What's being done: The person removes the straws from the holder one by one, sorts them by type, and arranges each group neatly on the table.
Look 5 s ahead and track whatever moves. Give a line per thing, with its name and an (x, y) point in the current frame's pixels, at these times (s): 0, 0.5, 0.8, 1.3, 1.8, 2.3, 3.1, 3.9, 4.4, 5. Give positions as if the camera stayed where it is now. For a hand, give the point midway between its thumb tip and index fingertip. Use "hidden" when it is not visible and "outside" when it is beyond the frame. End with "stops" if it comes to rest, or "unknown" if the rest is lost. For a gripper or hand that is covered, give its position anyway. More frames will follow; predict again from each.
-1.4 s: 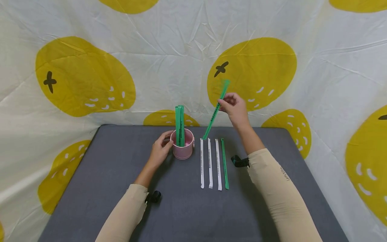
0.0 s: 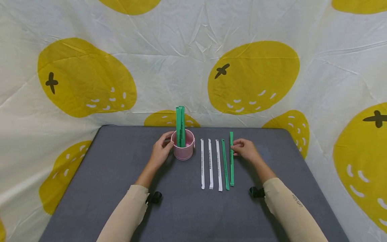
green wrapped straw: (232, 159) (230, 163) (230, 164) (229, 163) (230, 163) (230, 163) (228, 141) stops
right hand: (236, 146) (234, 151) (233, 151) (233, 151) (233, 151) (234, 148) (205, 124) (186, 120) (187, 120) (189, 119)

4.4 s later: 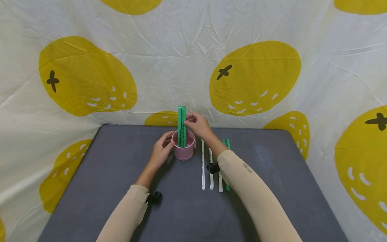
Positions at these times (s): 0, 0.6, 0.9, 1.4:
green wrapped straw: (184, 126) (186, 126) (189, 125) (197, 121)
right hand: (188, 121) (190, 120) (193, 118) (202, 111)

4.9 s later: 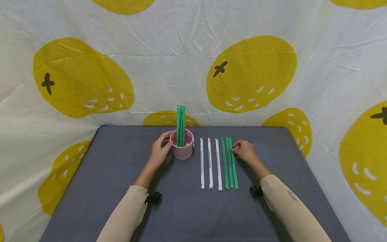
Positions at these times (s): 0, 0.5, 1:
right hand: (237, 149) (235, 145) (218, 133)

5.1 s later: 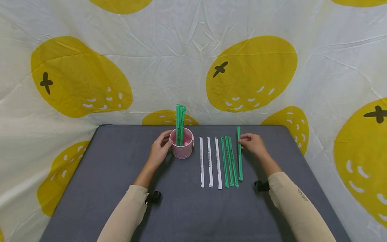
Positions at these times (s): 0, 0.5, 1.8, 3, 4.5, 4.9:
green wrapped straw: (239, 154) (236, 165) (235, 167) (233, 163) stops
right hand: (244, 139) (242, 147) (240, 149) (222, 132) (188, 118) (191, 113)

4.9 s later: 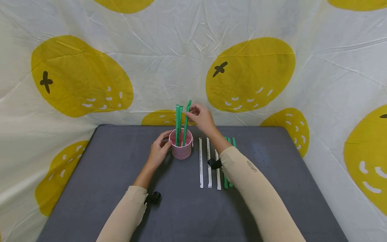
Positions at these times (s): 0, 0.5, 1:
green wrapped straw: (186, 123) (192, 119) (209, 116)
right hand: (190, 113) (198, 103) (216, 98)

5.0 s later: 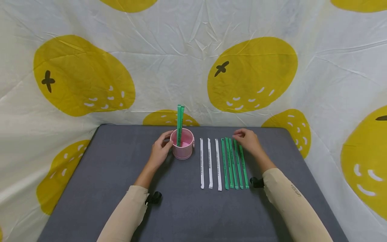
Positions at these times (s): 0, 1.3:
right hand: (238, 136) (184, 117)

